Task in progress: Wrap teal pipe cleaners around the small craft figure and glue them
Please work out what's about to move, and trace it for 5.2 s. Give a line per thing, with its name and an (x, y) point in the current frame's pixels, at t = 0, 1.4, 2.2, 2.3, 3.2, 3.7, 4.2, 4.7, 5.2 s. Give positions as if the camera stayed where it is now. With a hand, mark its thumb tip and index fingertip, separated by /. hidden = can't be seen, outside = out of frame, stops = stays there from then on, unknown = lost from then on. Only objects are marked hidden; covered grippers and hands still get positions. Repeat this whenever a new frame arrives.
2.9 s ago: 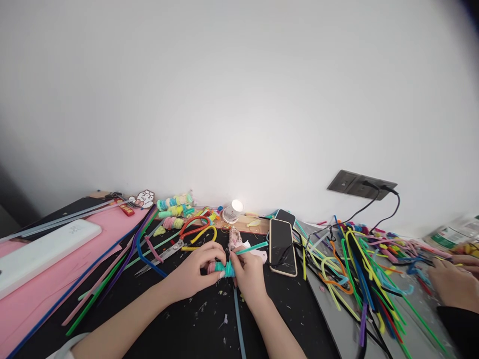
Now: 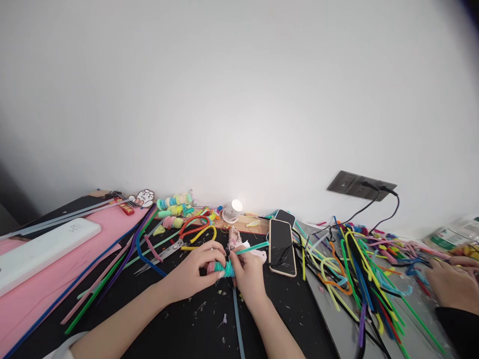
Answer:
left hand: (219, 273)/(222, 273) (222, 268)/(224, 263) unknown

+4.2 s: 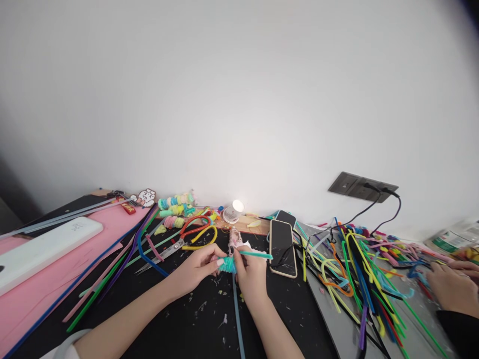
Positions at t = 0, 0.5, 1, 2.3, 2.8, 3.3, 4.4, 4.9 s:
left hand: (225, 259)/(225, 262) (214, 240)/(219, 246) (217, 247)/(214, 253) (223, 268)/(223, 271) (223, 270)/(222, 273) (224, 269)/(220, 272) (222, 269)/(222, 267) (222, 270)/(221, 272)

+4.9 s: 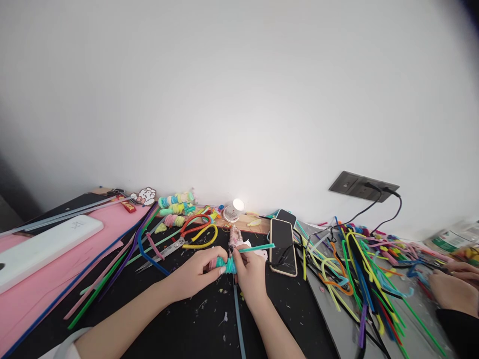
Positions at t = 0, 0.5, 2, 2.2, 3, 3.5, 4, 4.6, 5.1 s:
pink craft figure wrapped in teal pipe cleaner: (224, 264) (224, 261) (218, 257) (218, 257) (206, 240) stops
pink hot glue gun: (237, 240) (237, 240) (237, 240) (237, 240) (237, 240) (239, 247) (248, 234) (239, 246) (239, 246)
left hand: (223, 269)/(221, 270) (224, 268)/(227, 257) (221, 264)/(218, 256) (220, 263)/(218, 257) (211, 243)/(202, 243) (211, 241)/(206, 231) stops
right hand: (233, 248)/(231, 260) (235, 245)/(232, 257) (232, 249)/(232, 257) (231, 250)/(232, 257) (224, 261)/(216, 255) (251, 262)/(244, 240) (252, 245)/(251, 229) (233, 253)/(229, 251) (233, 252)/(229, 250)

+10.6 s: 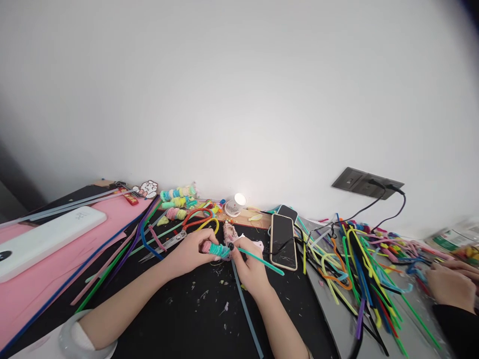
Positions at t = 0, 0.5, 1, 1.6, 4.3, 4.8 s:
pink craft figure wrapped in teal pipe cleaner: (216, 249) (219, 257) (220, 259) (220, 258) (215, 241) (209, 232)
left hand: (218, 257)/(213, 252) (219, 264)/(215, 258) (216, 263)/(217, 259) (217, 265)/(216, 258) (218, 244)/(212, 241) (213, 235)/(207, 234)

